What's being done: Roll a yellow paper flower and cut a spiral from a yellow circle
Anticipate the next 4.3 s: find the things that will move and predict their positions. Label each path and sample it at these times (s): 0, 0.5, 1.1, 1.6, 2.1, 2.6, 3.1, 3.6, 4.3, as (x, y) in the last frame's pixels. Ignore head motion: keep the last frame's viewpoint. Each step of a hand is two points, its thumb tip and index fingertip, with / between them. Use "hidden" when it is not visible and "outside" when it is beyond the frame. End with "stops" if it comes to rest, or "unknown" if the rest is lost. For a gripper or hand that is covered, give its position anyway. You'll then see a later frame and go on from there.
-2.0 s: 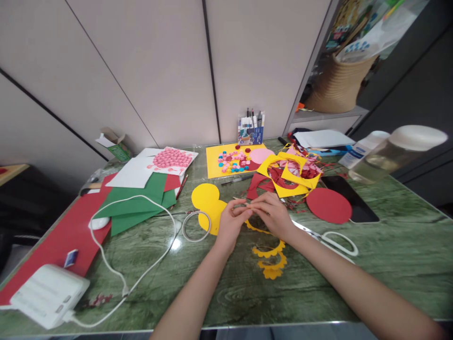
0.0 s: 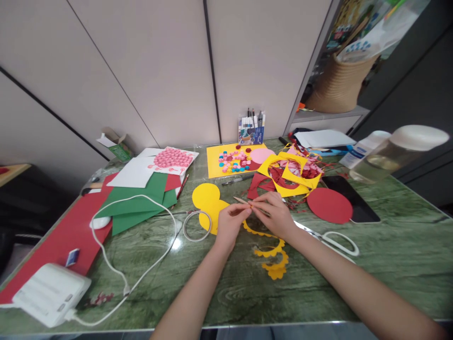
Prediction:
yellow scalloped paper spiral: (270, 253) (272, 256) (268, 254) (269, 251) (267, 251) (267, 253) (269, 252) (268, 246) (265, 243)

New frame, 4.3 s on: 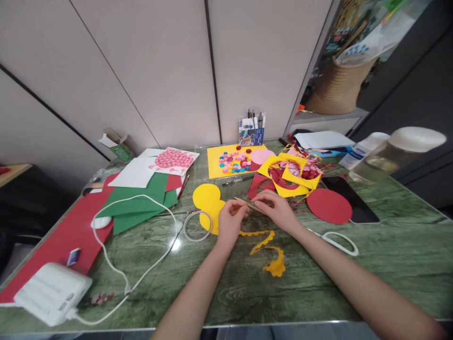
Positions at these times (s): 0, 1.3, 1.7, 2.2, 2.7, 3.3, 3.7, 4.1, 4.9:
pointed wooden stick: (253, 207) (274, 192) (275, 192) (274, 191) (274, 191) (274, 192) (277, 193) (274, 191) (278, 195)
left hand: (248, 207)/(245, 206) (250, 210)/(248, 209) (250, 209)/(247, 208) (253, 212)/(247, 207) (252, 211)/(247, 207) (253, 210)/(250, 207) (253, 210)/(252, 207) (260, 215)/(255, 209) (256, 213)/(255, 212)
right hand: (256, 201)/(253, 203) (264, 200)/(263, 200) (263, 200)/(262, 200) (263, 199)/(264, 199) (262, 200)/(264, 200) (257, 205)/(260, 202) (257, 205)/(261, 206) (257, 203)/(261, 203) (257, 204)/(261, 207)

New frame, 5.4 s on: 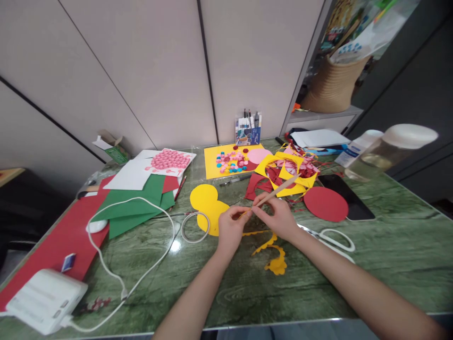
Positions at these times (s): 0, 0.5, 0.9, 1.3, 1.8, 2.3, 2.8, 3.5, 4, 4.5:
yellow scalloped paper spiral: (269, 244) (268, 243) (272, 247) (270, 250) stops
pointed wooden stick: (274, 193) (270, 192) (269, 192) (265, 193) (263, 192) (260, 195) (259, 196) (263, 192) stops

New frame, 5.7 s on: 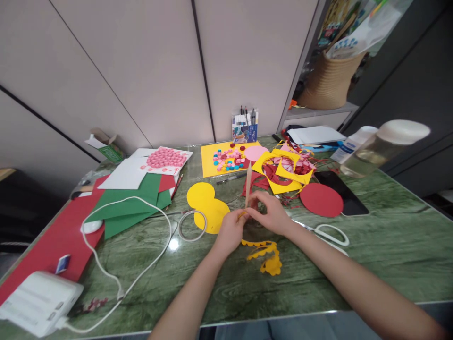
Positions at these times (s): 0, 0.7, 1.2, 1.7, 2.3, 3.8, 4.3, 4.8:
yellow scalloped paper spiral: (266, 250) (266, 252) (267, 252) (265, 258) (262, 268) (263, 260) (267, 252) (279, 239)
pointed wooden stick: (248, 187) (249, 190) (245, 191) (250, 189) (269, 186) (261, 221) (262, 222) (270, 208)
left hand: (249, 214)/(255, 219) (252, 216)/(254, 223) (252, 215)/(252, 225) (256, 221)/(262, 227) (254, 217)/(262, 218) (252, 217)/(254, 211) (253, 217)/(256, 208) (248, 208)/(245, 205)
right hand: (246, 208)/(248, 205) (246, 210)/(248, 211) (244, 212)/(248, 213) (245, 211)/(247, 215) (255, 196)/(251, 199) (247, 211)/(251, 214) (247, 209)/(254, 213) (248, 202)/(260, 198)

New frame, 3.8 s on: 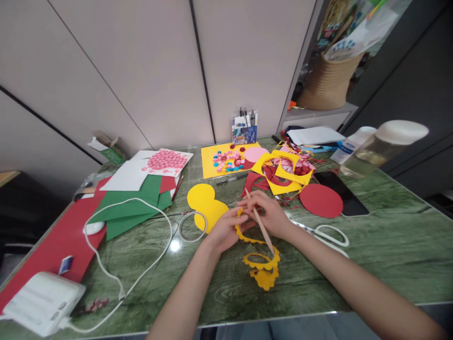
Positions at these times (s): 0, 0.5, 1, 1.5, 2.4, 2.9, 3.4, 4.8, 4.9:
yellow scalloped paper spiral: (262, 261) (266, 253) (278, 239) (272, 243) (267, 248) (265, 254) (234, 265) (232, 268) (231, 267)
pointed wooden stick: (260, 222) (261, 223) (269, 208) (266, 209) (266, 216) (266, 217) (265, 207) (258, 204) (258, 204)
left hand: (250, 217)/(253, 212) (252, 218)/(254, 208) (247, 209)/(244, 206) (246, 210)/(246, 208) (255, 218)/(253, 213) (258, 226)/(255, 220) (244, 210)/(245, 211) (248, 216)/(250, 214) (248, 216)/(249, 214)
right hand: (246, 212)/(250, 215) (246, 210)/(253, 214) (247, 203)/(259, 198) (246, 207)/(258, 199) (249, 212)/(258, 207) (250, 222)/(258, 209) (257, 201)/(257, 199) (244, 217)/(244, 214) (244, 216)/(243, 215)

